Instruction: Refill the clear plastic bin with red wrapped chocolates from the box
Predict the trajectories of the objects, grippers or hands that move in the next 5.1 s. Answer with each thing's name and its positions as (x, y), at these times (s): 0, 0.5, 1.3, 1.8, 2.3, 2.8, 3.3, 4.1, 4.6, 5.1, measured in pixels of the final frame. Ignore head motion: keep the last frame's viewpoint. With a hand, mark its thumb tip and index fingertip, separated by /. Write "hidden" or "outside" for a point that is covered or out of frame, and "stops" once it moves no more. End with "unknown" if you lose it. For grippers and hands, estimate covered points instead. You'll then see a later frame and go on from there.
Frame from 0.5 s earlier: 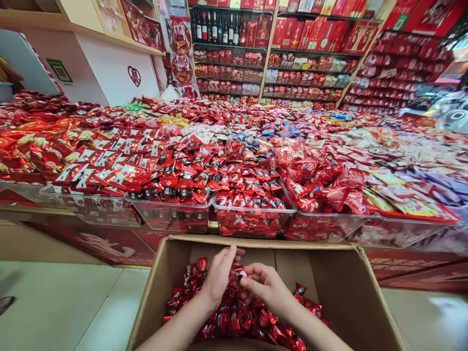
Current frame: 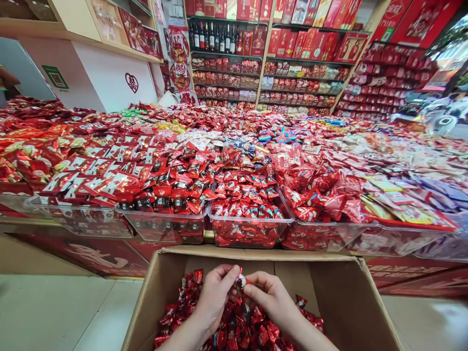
red wrapped chocolate: (241, 281) (252, 191) (241, 170) hidden hidden hidden hidden hidden hidden hidden
red wrapped chocolate: hidden hidden hidden hidden hidden (242, 285) (233, 287) (234, 284) (261, 222) (245, 192)
red wrapped chocolate: hidden hidden hidden hidden hidden (231, 308) (231, 320) (229, 311) (230, 313) hidden
left hand: (238, 266)/(239, 273) (230, 273)/(230, 278) (233, 291)/(234, 291) unknown
right hand: (245, 286)/(242, 287) (259, 197)/(258, 192) (241, 175)/(242, 178) (249, 314)/(239, 306) (243, 321)/(238, 318) (245, 287)/(245, 279) (241, 288)/(241, 283) (242, 278)/(243, 282) (267, 214)/(257, 218) (246, 190)/(243, 196)

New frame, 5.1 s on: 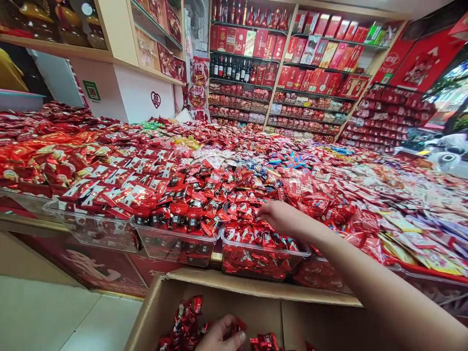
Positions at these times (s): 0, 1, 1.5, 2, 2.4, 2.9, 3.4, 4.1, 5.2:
red wrapped chocolate with blue patch: (238, 327) (237, 324) (196, 302) (222, 286) (273, 320) (267, 300) (276, 293) (278, 202) hidden
red wrapped chocolate: hidden hidden (198, 346) (219, 338) (235, 338) (255, 338) (250, 347) (213, 320) (218, 323)
left hand: (244, 333)/(243, 334) (242, 332)/(243, 332) (209, 304)/(209, 303) (233, 297)/(234, 273) (280, 336)/(280, 282) (267, 295)/(277, 292) (259, 300)/(264, 286) (224, 287)/(228, 284) (226, 284)/(231, 283)
right hand: (262, 214)/(258, 220) (257, 248)/(252, 244) unknown

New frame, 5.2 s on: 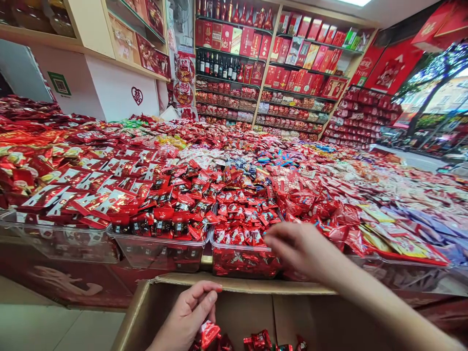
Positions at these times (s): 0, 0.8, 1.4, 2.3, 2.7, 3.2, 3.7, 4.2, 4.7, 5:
red wrapped chocolate: (209, 334) (261, 293) (267, 210) hidden hidden hidden hidden hidden hidden hidden
left hand: (217, 292)/(222, 290) (253, 287)/(252, 285) (205, 286)/(208, 276) (197, 285)/(200, 275) (198, 285)/(200, 276) (198, 285)/(200, 275) (193, 293)/(198, 285) outside/(233, 340) outside/(239, 347) (243, 329)/(251, 323)
right hand: (266, 244)/(266, 250) (274, 295)/(272, 285) (268, 213)/(259, 210) (265, 216)/(265, 212) (264, 212)/(264, 213) (273, 198)/(270, 201) (273, 214)/(260, 217) outside outside (243, 350)/(242, 334)

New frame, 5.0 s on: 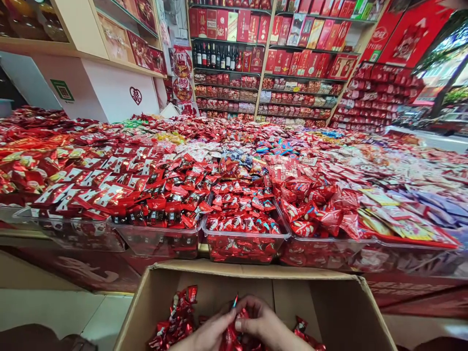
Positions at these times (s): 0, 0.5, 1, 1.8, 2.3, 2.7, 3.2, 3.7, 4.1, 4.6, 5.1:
red wrapped chocolate with blue patch: (238, 307) (236, 304) (233, 306) (236, 307) (263, 200) (260, 200) hidden hidden hidden hidden hidden
red wrapped chocolate with blue patch: hidden hidden hidden hidden hidden hidden hidden (243, 306) (240, 301) (234, 305) (242, 307)
red wrapped chocolate: (230, 336) (223, 327) hidden hidden (218, 319) (221, 323) (225, 329) (220, 316) (217, 307) (214, 298) (221, 307)
left hand: (236, 308)/(246, 303) (228, 296)/(236, 301) (239, 312)/(238, 293) (233, 300)/(233, 302) (226, 294)/(230, 300) (229, 300)/(231, 304) (239, 337)/(242, 325) (240, 315)/(238, 322) (233, 298)/(235, 302) (231, 296)/(229, 291) (227, 329)/(235, 295)
right hand: (237, 326)/(237, 313) (245, 308)/(246, 295) (243, 303)/(245, 310) (248, 325)/(240, 319) (267, 203)/(272, 209) (266, 201)/(265, 201) (236, 291)/(244, 291) (245, 295)/(242, 297) (246, 302)/(246, 293) (238, 317)/(241, 299) (252, 298)/(249, 299)

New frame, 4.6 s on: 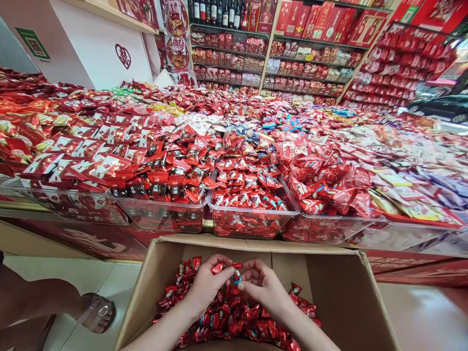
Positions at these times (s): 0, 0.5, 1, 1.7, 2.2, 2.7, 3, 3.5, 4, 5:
red wrapped chocolate with blue patch: (236, 275) (245, 276) (271, 178) hidden hidden hidden hidden hidden hidden hidden
red wrapped chocolate: (217, 268) (224, 276) (222, 274) (227, 271) (237, 270) (237, 273) (238, 275) (249, 174) hidden hidden
left hand: (234, 267)/(231, 263) (230, 294)/(237, 266) (224, 291)/(233, 261) (235, 286)/(237, 257) (238, 279)/(239, 258) (240, 283)/(238, 261) (239, 287)/(237, 260) (234, 304)/(240, 297) (232, 310)/(238, 305) (229, 313)/(235, 306)
right hand: (241, 284)/(243, 269) (255, 269)/(252, 270) (280, 183)/(275, 186) (264, 273)/(259, 278) (241, 273)/(240, 267) (246, 272)/(245, 266) (242, 276)/(241, 272) (251, 173)/(244, 168) (226, 186)/(221, 183) (227, 201)/(224, 197)

